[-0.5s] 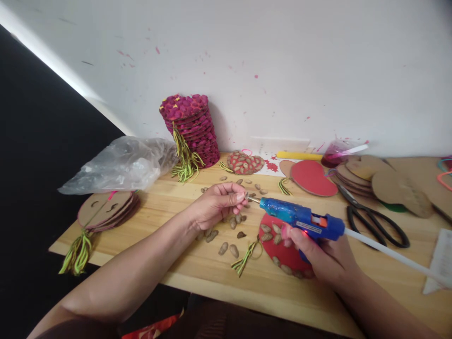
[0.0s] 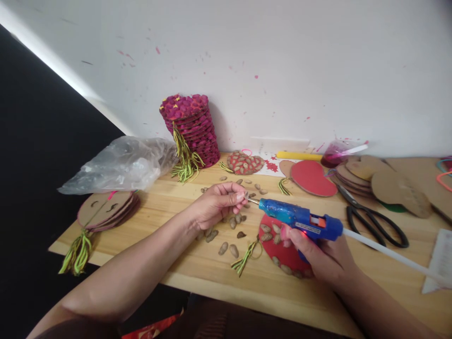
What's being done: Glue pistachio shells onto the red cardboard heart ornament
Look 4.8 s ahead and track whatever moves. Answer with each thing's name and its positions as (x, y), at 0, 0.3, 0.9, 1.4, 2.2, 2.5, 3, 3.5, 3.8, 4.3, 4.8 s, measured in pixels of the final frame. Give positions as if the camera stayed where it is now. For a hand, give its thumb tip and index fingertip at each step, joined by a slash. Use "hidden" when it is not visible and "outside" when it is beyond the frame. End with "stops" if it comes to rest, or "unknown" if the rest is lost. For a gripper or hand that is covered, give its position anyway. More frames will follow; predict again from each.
blue hot glue gun: (301, 219) (300, 220) (300, 221) (300, 221) (302, 221) (302, 220) (311, 199) (339, 230) (330, 229) (329, 227) (327, 226)
pistachio shell: (246, 196) (247, 196) (247, 197) (247, 196) (247, 196) (247, 196) (252, 208) (277, 241) hidden hidden hidden
left hand: (247, 196)/(243, 197) (247, 196)/(243, 196) (248, 196)/(243, 197) (247, 197)/(243, 197) (247, 196)/(243, 197) (247, 196)/(242, 197) (255, 213)/(249, 210) (274, 248)/(276, 255) (274, 252)/(275, 257) (272, 251)/(272, 257) (271, 250)/(271, 256)
right hand: (287, 232)/(284, 235) (287, 233)/(284, 236) (286, 235)/(285, 240) (286, 235)/(285, 239) (287, 233)/(286, 240) (285, 234)/(284, 237) (306, 203)/(298, 219) (326, 233)/(315, 243) (322, 233)/(310, 241) (321, 232)/(309, 240) (318, 229)/(308, 241)

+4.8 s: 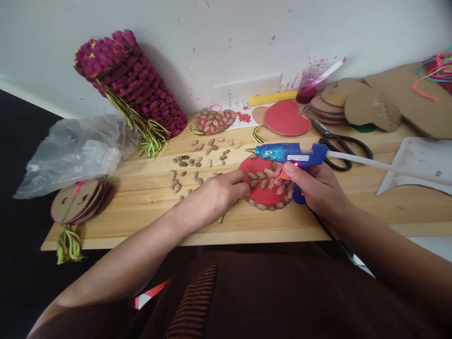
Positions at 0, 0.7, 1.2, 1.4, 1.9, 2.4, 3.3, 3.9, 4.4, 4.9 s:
blue hot glue gun: (292, 158) (291, 157) (290, 157) (290, 157) (291, 157) (290, 157) (290, 158) (296, 156) (300, 153) (301, 151)
pistachio shell: hidden hidden hidden hidden hidden hidden hidden (243, 189) (232, 193) (232, 193)
left hand: (245, 195)/(246, 201) (242, 194)/(254, 193) (240, 200)/(252, 193) (245, 194)/(252, 196) (243, 191)/(250, 196) (242, 191)/(248, 198) (244, 192)/(249, 198) (244, 187)/(249, 182) (238, 196)/(235, 197) (231, 220)/(220, 218)
right hand: (283, 163)/(277, 177) (283, 164)/(277, 177) (283, 164)/(277, 178) (282, 164)/(277, 178) (281, 164)/(277, 179) (281, 166)/(278, 180) (281, 166)/(277, 179) (285, 162)/(280, 176) (290, 159)/(282, 171) (289, 157)/(284, 171)

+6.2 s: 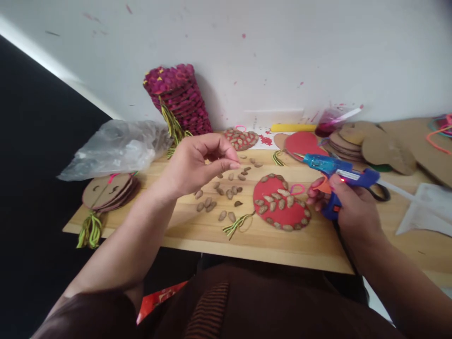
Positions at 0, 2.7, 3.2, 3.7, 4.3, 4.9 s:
blue hot glue gun: (339, 173) hidden hidden (332, 175) (334, 174) (332, 183)
pistachio shell: hidden hidden hidden hidden (209, 163) (239, 165)
left hand: (242, 165)/(233, 162) (199, 167)/(204, 166) (200, 160)/(207, 161) (201, 163)/(207, 164) (208, 162)/(208, 163) (240, 168)/(237, 167)

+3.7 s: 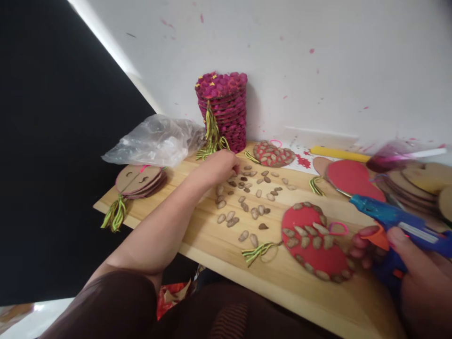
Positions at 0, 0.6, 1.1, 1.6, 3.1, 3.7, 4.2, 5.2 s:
blue hot glue gun: (401, 227) (408, 228) (407, 241) (381, 221) (355, 228) (357, 227) (355, 228) (352, 231)
pistachio shell: hidden (238, 173) (280, 188) (281, 179) (283, 186) stops
left hand: (229, 171)/(234, 173) (237, 172)/(235, 173) (284, 192)/(276, 189) (284, 182)/(275, 183) (287, 188)/(279, 188) (286, 185)/(278, 186) stops
right hand: (376, 226)/(361, 232) (390, 224)/(369, 235) (381, 240)/(361, 239) (354, 230)/(335, 232) (332, 236)/(325, 234) (335, 231)/(329, 235) (332, 234)/(327, 237) (329, 239)/(326, 239)

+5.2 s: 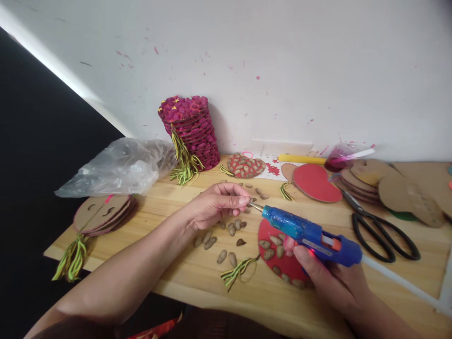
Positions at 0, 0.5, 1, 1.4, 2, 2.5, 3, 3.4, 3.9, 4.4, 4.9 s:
blue hot glue gun: (311, 239) (311, 239) (326, 233) (337, 229) (347, 242) (343, 242) (342, 241) (341, 241) (339, 241) stops
pistachio shell: (251, 201) (250, 200) (248, 197) (261, 225) (274, 263) (273, 259) stops
left hand: (250, 202)/(246, 200) (250, 201)/(245, 199) (248, 198)/(243, 198) (264, 230)/(256, 222) (266, 263)/(274, 271) (266, 260)/(274, 267) (269, 260)/(274, 265) (264, 251)/(273, 258) (266, 254)/(276, 264) stops

